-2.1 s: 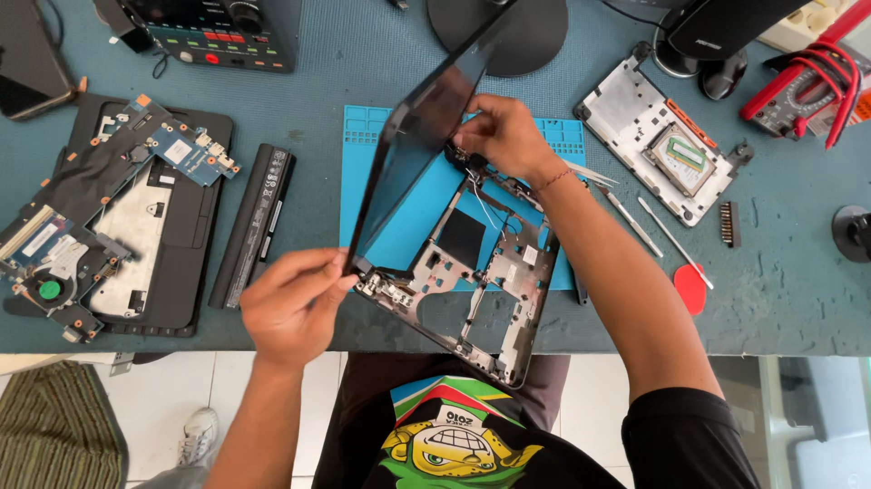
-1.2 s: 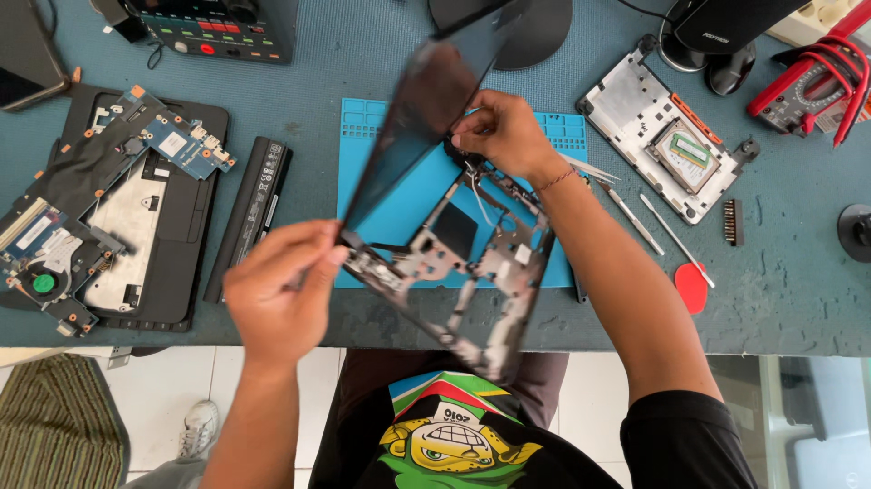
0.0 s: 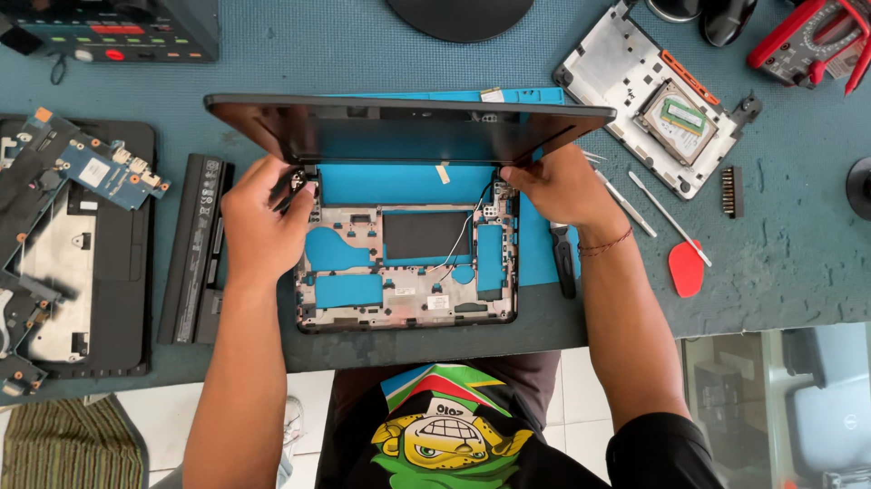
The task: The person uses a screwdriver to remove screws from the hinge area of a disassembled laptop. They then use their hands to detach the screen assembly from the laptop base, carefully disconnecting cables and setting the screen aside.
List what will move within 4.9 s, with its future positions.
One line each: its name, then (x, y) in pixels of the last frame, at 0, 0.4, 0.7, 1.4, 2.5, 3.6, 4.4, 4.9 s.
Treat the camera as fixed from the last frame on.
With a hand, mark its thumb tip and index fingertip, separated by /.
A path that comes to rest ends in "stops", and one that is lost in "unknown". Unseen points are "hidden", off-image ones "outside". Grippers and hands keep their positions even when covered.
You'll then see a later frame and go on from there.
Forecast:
thin white and black antenna wires: (465, 228) (465, 228) (465, 228) (465, 228) (465, 228) (465, 228) (516, 208) (540, 217)
left hand: (308, 186)/(309, 152) (307, 182)/(300, 161) (313, 188)/(293, 159) (489, 210)/(484, 197) (498, 242)/(492, 231) (470, 220)/(483, 217) (477, 246)/(482, 233) (475, 247)/(478, 235)
right hand: (518, 168)/(507, 147) (523, 170)/(516, 161) (521, 169)/(512, 165) (511, 169)/(525, 185) (498, 190)/(536, 194) (532, 198)/(550, 189) (526, 239)/(518, 240) (534, 228)/(527, 223)

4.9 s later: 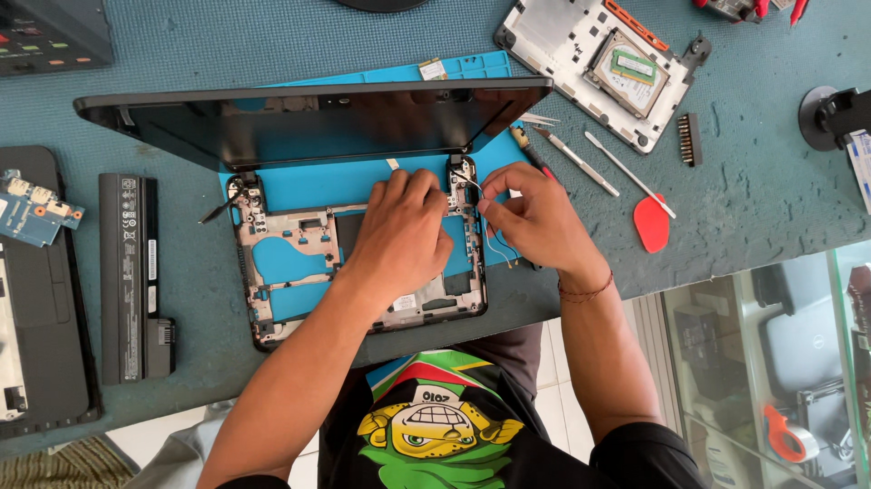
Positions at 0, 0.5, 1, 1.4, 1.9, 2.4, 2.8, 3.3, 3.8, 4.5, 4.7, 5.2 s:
black laptop with stripped base: (357, 204) (359, 203) (359, 198) (358, 194) (363, 178) (359, 181) (361, 178) (348, 176) (332, 186) (334, 172) stops
thin white and black antenna wires: (480, 198) (471, 239) (471, 239) (471, 239) (471, 239) (471, 239) (471, 239) (471, 239) hidden hidden hidden (434, 207)
left hand: (434, 232)/(435, 219) (451, 284)/(449, 200) (390, 370)/(423, 271) (395, 337)/(410, 314) (405, 337)/(389, 339) (391, 333)/(380, 345) (396, 312)/(380, 328) (380, 254)/(379, 273) (369, 230)/(367, 254) (254, 280)/(238, 244) (50, 314)/(4, 286) (412, 319)/(409, 312)
right hand: (492, 204)/(483, 200) (476, 170)/(478, 135) (476, 146)/(492, 165) (475, 142)/(472, 140) (476, 143)/(466, 127) (460, 156)/(445, 144) (460, 162)/(451, 153) (454, 159)/(473, 166) (449, 176)/(460, 174) (467, 174)/(461, 153) (492, 156)/(484, 144) (446, 193)/(427, 185)

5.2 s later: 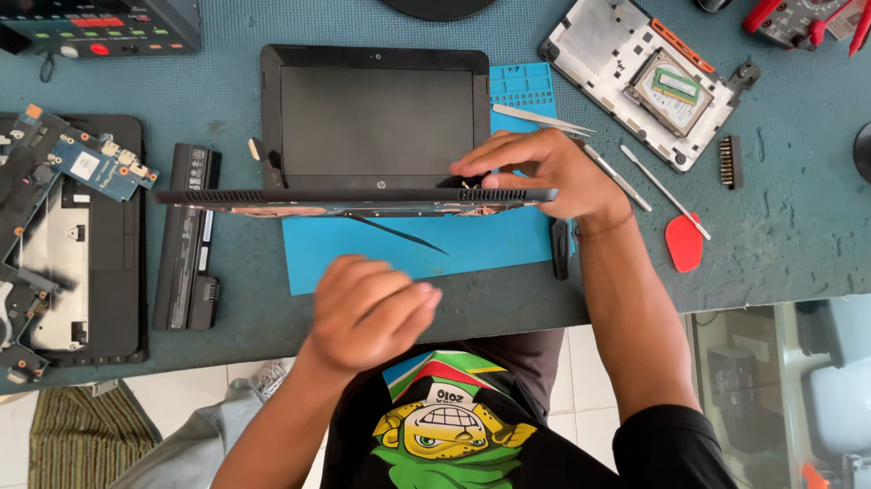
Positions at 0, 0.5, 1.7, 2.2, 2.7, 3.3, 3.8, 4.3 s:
black laptop with stripped base: (374, 163) (374, 163) (379, 156) (388, 151) stops
thin white and black antenna wires: (465, 183) (478, 178) (515, 132) (525, 149) (519, 153) hidden hidden (529, 135)
left hand: (434, 296)/(431, 290) (471, 250)/(479, 248) (429, 207)/(434, 179) (466, 195)/(464, 187) (469, 188)/(467, 185) (464, 188)/(466, 186) (466, 169)/(468, 169) (432, 177)/(417, 174)
right hand: (477, 185)/(461, 175) (478, 179)/(467, 171) (501, 138)/(491, 138) (509, 140)/(496, 117) (509, 153)/(491, 130) (499, 198)/(476, 195) (508, 187)/(484, 173) (494, 144)/(485, 136)

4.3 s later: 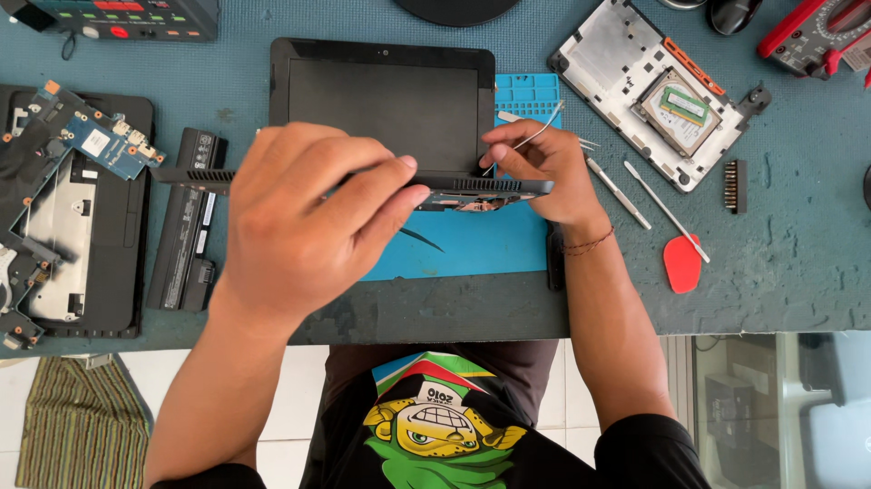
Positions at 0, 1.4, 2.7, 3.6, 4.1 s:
black laptop with stripped base: (381, 144) (374, 162) (380, 218) (374, 216) (380, 181)
thin white and black antenna wires: (523, 141) (521, 140) (463, 211) (489, 175) (508, 139)
left hand: (421, 175)/(406, 171) (394, 202)/(394, 196) (390, 357)/(382, 371) (169, 134)/(109, 82) (210, 96)/(229, 130)
right hand: (495, 150)/(487, 141) (527, 121)/(502, 105) (480, 209)/(464, 207) (494, 186)/(491, 181) (510, 150)/(508, 146)

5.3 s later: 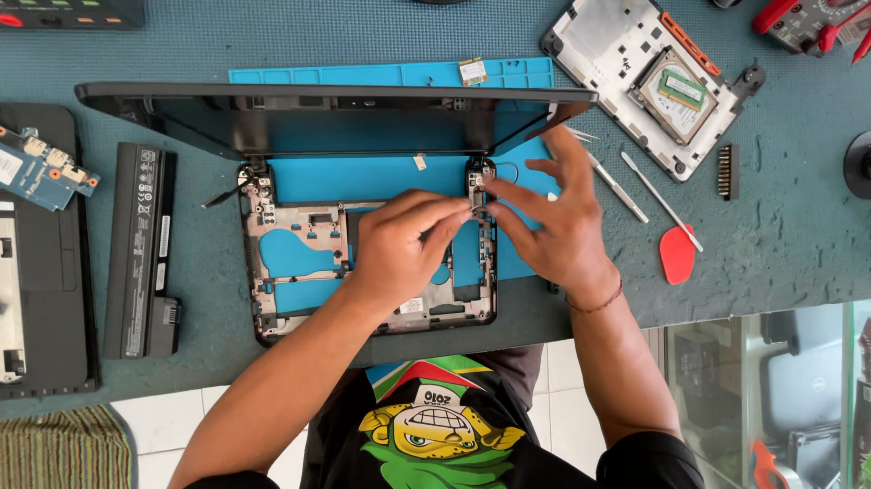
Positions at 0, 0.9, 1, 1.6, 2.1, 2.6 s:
thin white and black antenna wires: (498, 187) (496, 198) (496, 198) (493, 211) (490, 198) (477, 189)
left hand: (467, 213)/(476, 199) (473, 234)/(470, 231) (473, 234)/(470, 238) (471, 234)/(472, 238) (466, 223)/(473, 227) (460, 222)/(459, 211)
right hand: (500, 198)/(493, 186) (482, 223)/(481, 221) (482, 226)/(481, 220) (482, 235)/(484, 225) (481, 215)/(481, 209) (473, 194)/(476, 190)

